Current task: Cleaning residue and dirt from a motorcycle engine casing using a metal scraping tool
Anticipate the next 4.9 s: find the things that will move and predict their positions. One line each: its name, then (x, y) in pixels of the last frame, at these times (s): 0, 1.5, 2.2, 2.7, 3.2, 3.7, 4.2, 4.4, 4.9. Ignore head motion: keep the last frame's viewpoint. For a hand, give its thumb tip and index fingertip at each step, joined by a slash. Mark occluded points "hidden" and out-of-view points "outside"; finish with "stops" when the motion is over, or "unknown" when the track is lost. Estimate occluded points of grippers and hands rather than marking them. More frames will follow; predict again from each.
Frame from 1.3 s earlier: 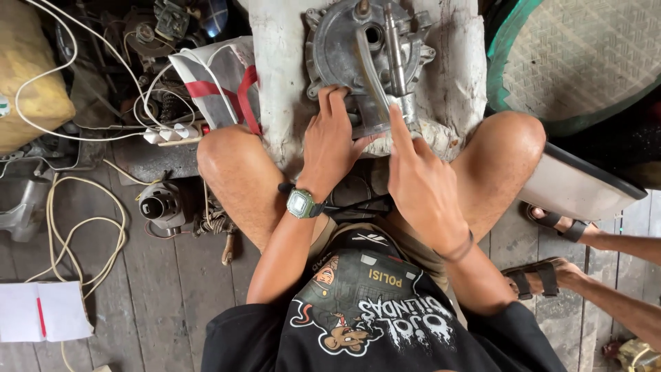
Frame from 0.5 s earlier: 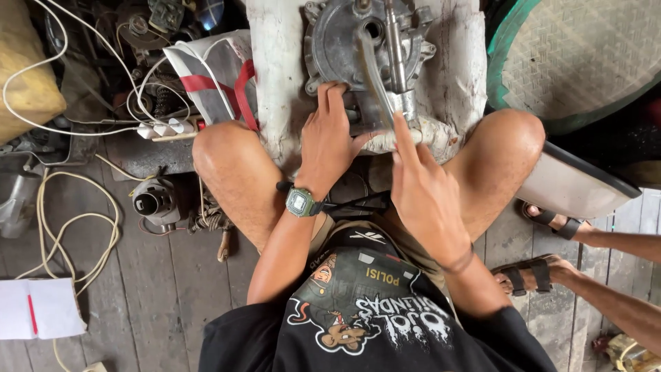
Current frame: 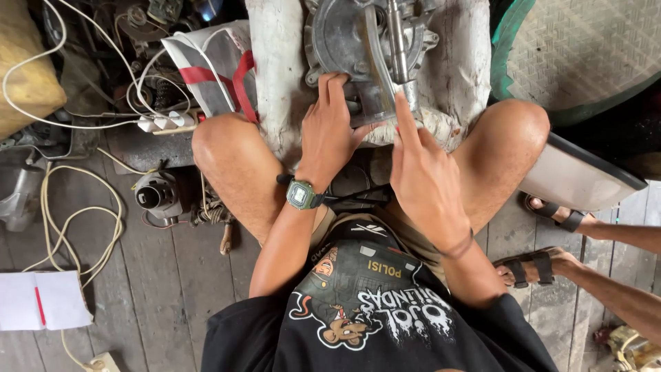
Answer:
wire brush with red handle: (381, 67) (365, 69) (386, 116) (381, 116) (385, 119) (395, 104) (403, 100) (395, 73) (411, 79)
gray metal engine casing: (367, 43) (366, 54) (366, 56) (365, 54) (367, 55) (365, 58) (364, 55) stops
left hand: (382, 122)/(346, 79) (371, 125)/(345, 80) (368, 131)/(344, 86) (364, 131)/(345, 85) (364, 132)/(347, 84) (384, 125)/(343, 83) stops
right hand: (402, 142)/(397, 94) (380, 137)/(384, 87) (404, 184)/(406, 140) (399, 183)/(403, 140) (403, 186)/(407, 142) (411, 172)/(417, 129) (419, 171)/(425, 128) (409, 139)/(416, 94) (423, 146)/(430, 101)

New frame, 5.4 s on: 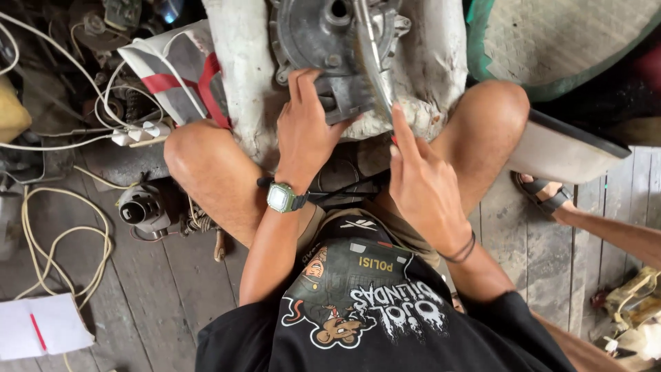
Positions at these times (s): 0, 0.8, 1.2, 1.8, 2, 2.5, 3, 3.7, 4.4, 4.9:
wire brush with red handle: (376, 76) (343, 68) (330, 41) (329, 40) (345, 79) (339, 66) (333, 56) (348, 88) (338, 56) (335, 50)
left hand: (364, 114)/(317, 72) (344, 116)/(312, 69) (346, 115)/(313, 67) (347, 113)/(311, 66) (343, 115)/(312, 67) (345, 117)/(312, 68) (347, 115)/(312, 69) (343, 121)/(313, 71) (354, 116)/(318, 72) (353, 116)/(319, 74)
right hand: (398, 154)/(401, 106) (376, 143)/(375, 89) (364, 122)/(361, 65) (362, 116)/(361, 63) (379, 150)/(376, 101) (373, 138)/(371, 88) (366, 129)/(364, 80) (386, 154)/(372, 110) (375, 122)/(362, 74) (370, 113)/(356, 64)

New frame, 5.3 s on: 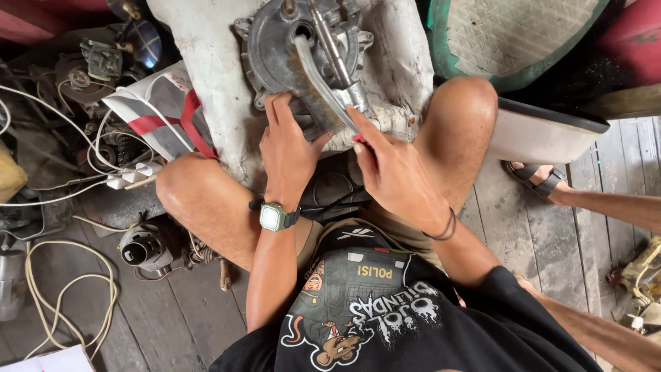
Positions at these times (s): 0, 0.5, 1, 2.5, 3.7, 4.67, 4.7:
wire brush with red handle: (322, 91) (320, 87) (322, 81) (321, 83) (318, 82) (305, 67) (307, 67)
left hand: (328, 134)/(294, 95) (334, 129)/(292, 96) (334, 128)/(293, 95) (333, 129)/(293, 97) (340, 132)/(297, 96) stops
right hand: (361, 146)/(346, 105) (358, 142)/(342, 103) (363, 135)/(344, 93) (363, 141)/(347, 100) (359, 136)/(342, 96) (351, 118)/(332, 76) (352, 120)/(332, 77)

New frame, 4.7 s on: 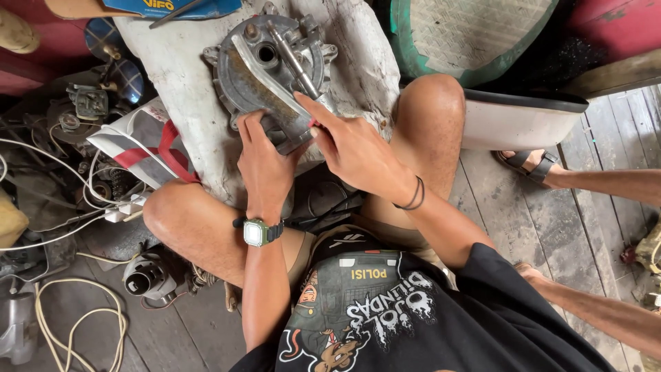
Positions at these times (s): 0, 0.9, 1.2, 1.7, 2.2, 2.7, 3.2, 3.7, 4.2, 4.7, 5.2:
wire brush with red handle: (271, 87) (310, 114) (280, 97) (272, 93) (279, 84) (291, 86) (312, 107) (317, 114) (318, 118) (309, 103) (299, 91)
right hand: (321, 131)/(296, 93) (355, 161)/(334, 126) (327, 139)/(304, 106) (316, 132)/(295, 98) (320, 127)/(300, 93) (331, 132)/(310, 95) (350, 153)/(333, 118) (360, 163)/(343, 128) (358, 162)/(342, 129) (348, 154)/(333, 118) (341, 141)/(323, 104)

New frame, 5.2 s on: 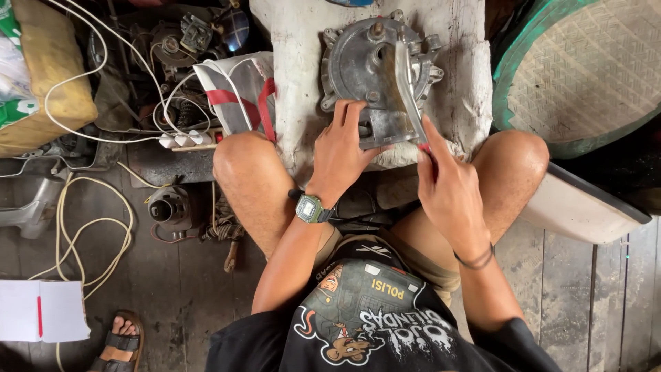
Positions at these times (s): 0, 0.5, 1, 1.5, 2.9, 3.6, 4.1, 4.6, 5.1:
wire brush with red handle: (406, 95) (400, 84) (417, 80) (408, 80) (402, 87) (402, 105) (397, 107) (397, 111) (387, 109)
right hand: (424, 154)/(422, 115) (419, 143)/(418, 103) (431, 134)/(435, 96) (424, 134)/(427, 94) (417, 138)/(415, 101) (418, 165)/(424, 126) (416, 168)/(420, 129) (417, 169)/(414, 132) (408, 169)/(404, 131)

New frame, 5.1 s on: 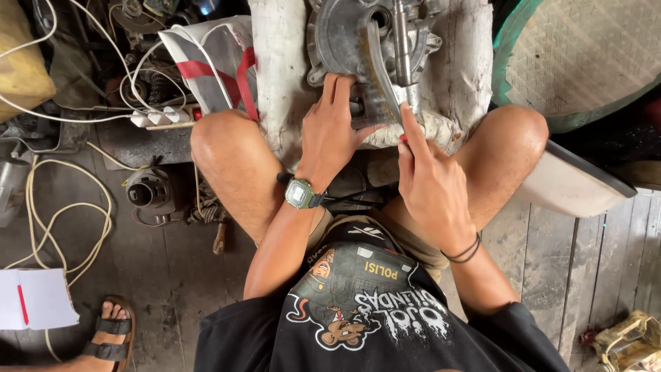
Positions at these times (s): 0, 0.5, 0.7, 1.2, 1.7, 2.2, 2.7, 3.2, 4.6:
wire brush with red handle: (382, 81) (391, 99) (371, 48) (369, 45) (368, 41) (456, 26) (442, 48) (411, 73) (437, 83)
gray metal engine casing: (371, 43) (371, 43) (371, 41) (370, 39) (370, 43) (372, 50) (369, 45) (379, 52) (374, 61)
left hand: (381, 121)/(355, 82) (376, 127)/(353, 79) (378, 123)/(351, 75) (373, 120)/(349, 76) (373, 118)/(347, 77) (383, 136)/(331, 115) (372, 99)/(353, 83) (359, 71)/(350, 59) (327, 28)/outside
right hand: (404, 148)/(400, 105) (413, 167)/(417, 122) (391, 113)/(396, 66) (391, 106)/(393, 57) (386, 98)/(382, 55) (452, 71)/(447, 51) (435, 92)/(434, 73) (403, 127)/(402, 111) (433, 138)/(444, 117)

